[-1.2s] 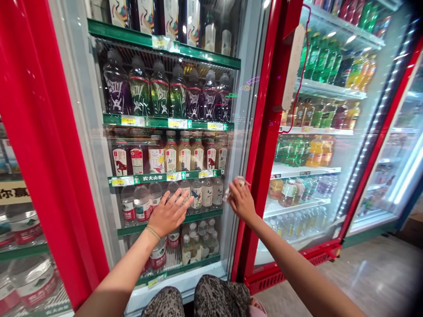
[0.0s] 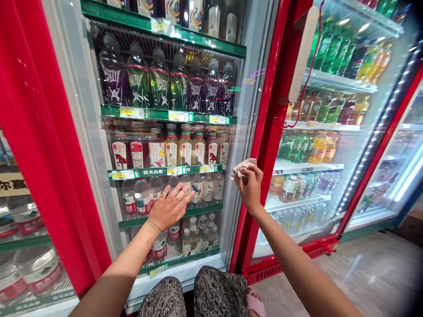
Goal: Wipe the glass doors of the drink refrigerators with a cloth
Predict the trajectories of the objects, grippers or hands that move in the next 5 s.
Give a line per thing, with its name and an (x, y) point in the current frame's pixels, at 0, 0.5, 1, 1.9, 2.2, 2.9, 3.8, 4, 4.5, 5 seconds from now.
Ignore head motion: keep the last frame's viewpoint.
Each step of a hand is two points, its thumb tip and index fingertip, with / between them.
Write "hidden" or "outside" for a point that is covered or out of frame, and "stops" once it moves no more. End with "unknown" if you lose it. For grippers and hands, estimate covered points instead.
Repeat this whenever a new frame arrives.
white wiping cloth: (243, 169) (238, 177) (226, 189) (205, 213) (218, 167) (197, 212) (169, 211) (165, 186) (158, 188) (152, 183)
left hand: (185, 205)/(194, 193) (186, 205)/(193, 194) (186, 205)/(194, 194) (185, 205)/(194, 194) (185, 205)/(193, 194) (180, 206)/(191, 195) (119, 211)/(138, 202) (114, 213)/(133, 205) (113, 212)/(132, 204) (110, 209)/(126, 200)
right hand: (236, 179)/(237, 174) (236, 180)/(235, 178) (228, 191)/(227, 189) (206, 211)/(205, 210) (215, 174)/(216, 170) (200, 213)/(197, 211) (173, 209)/(170, 210) (169, 192)/(166, 191) (163, 196)/(155, 196) (156, 200)/(147, 195)

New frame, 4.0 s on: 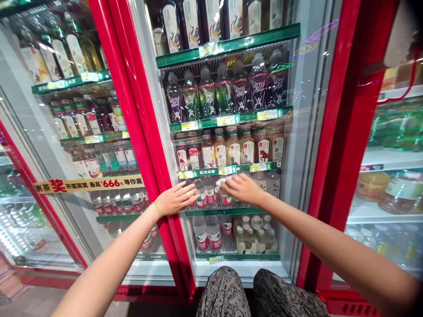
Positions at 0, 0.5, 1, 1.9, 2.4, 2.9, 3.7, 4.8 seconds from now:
white wiping cloth: (222, 183) (217, 184) (211, 181) (192, 182) (179, 177) (181, 186) (273, 176) (200, 179)
left hand: (187, 203)/(199, 197) (186, 201)/(198, 196) (184, 199)/(194, 193) (170, 194)/(174, 190) (172, 202)/(177, 198) (170, 201)/(172, 190) (187, 206)/(189, 190) (180, 207)/(184, 191)
right hand: (226, 188)/(223, 187) (222, 191)/(215, 191) (215, 194)/(208, 190) (200, 199)/(190, 194) (185, 198)/(176, 189) (190, 204)/(179, 196) (263, 193)/(259, 178) (206, 195)/(194, 184)

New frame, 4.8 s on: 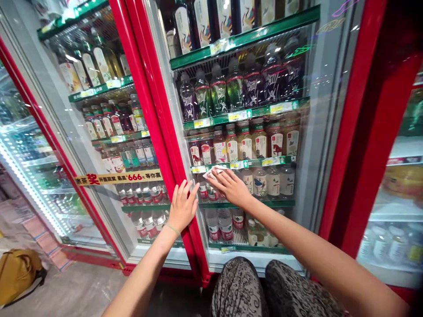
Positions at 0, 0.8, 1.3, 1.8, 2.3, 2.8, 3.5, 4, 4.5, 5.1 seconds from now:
white wiping cloth: (213, 173) (303, 185) (311, 174) (299, 158) (255, 161) (226, 175) (201, 184) (193, 149) (201, 129) (231, 153)
left hand: (195, 199)/(199, 184) (275, 188)/(283, 175) (268, 187)/(277, 175) (245, 188)/(253, 175) (224, 190)/(229, 176) (211, 190)/(214, 175) (188, 191)/(191, 176) (190, 183)/(191, 169) (190, 167)/(190, 153) (220, 157)/(221, 142)
right hand: (219, 188)/(208, 178) (302, 196)/(295, 184) (305, 190)/(300, 178) (285, 178)/(286, 161) (252, 184)/(245, 169) (232, 194)/(222, 183) (208, 197)/(197, 190) (200, 169)/(187, 158) (205, 154)/(194, 140) (237, 165)/(226, 152)

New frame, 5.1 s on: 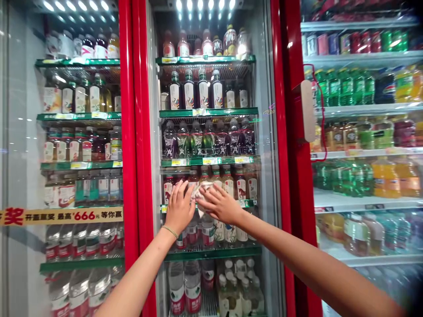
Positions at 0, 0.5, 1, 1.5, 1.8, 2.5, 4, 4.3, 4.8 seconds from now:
white wiping cloth: (202, 195) (242, 199) (267, 196) (268, 202) (258, 173) (235, 177) (255, 206) (270, 173) (214, 187)
left hand: (191, 199)/(194, 185) (214, 195)/(218, 181) (216, 198)/(220, 185) (215, 199)/(220, 185) (215, 199)/(220, 185) (215, 200)/(220, 186) (217, 200)/(220, 185) (211, 200)/(218, 187) (179, 201)/(189, 188)
right hand: (207, 208)/(197, 194) (244, 211)/(234, 199) (264, 207)/(265, 190) (269, 210)/(265, 196) (256, 183)/(254, 171) (234, 192)/(230, 176) (256, 216)/(250, 204) (263, 183)/(264, 168) (215, 202)/(208, 188)

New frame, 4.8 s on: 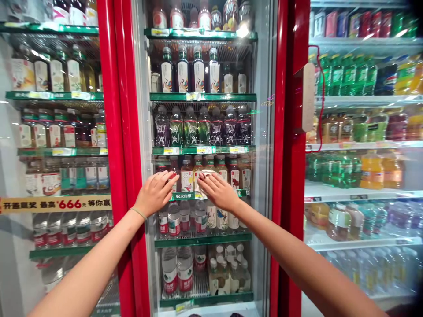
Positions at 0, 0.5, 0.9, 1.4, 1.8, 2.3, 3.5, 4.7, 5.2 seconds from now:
white wiping cloth: (207, 175) (233, 158) (165, 155) (176, 162) (245, 162) (238, 174) (243, 193) (156, 156) (206, 159)
left hand: (171, 190)/(180, 176) (158, 190)/(167, 177) (139, 187)/(145, 171) (140, 189)/(148, 175) (178, 190)/(185, 178) (177, 192)/(184, 181) (187, 202)/(195, 190) (143, 201)/(148, 186) (168, 198)/(175, 184)
right hand: (208, 191)/(200, 177) (230, 167)/(236, 150) (163, 169)/(158, 152) (177, 178)/(169, 163) (243, 172)/(244, 155) (232, 184)/(238, 167) (238, 210)/(235, 193) (159, 174)/(149, 158) (207, 173)/(202, 155)

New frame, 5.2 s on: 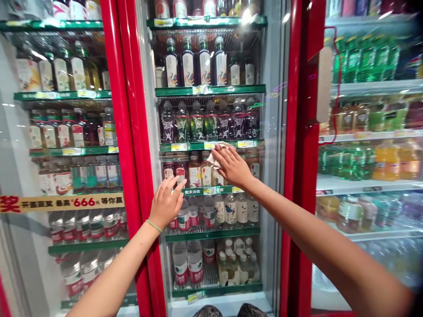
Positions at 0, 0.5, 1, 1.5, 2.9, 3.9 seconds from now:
white wiping cloth: (217, 154) (270, 178) (262, 235) (226, 227) (341, 64) (319, 58)
left hand: (180, 194)/(187, 180) (199, 202)/(202, 187) (202, 231)/(202, 220) (200, 234)/(202, 222) (277, 97)/(287, 82) (290, 59)/(296, 43)
right hand: (217, 169)/(213, 151) (264, 190)/(268, 173) (262, 241)/(261, 225) (229, 240)/(218, 226) (327, 71)/(333, 61) (320, 47)/(306, 71)

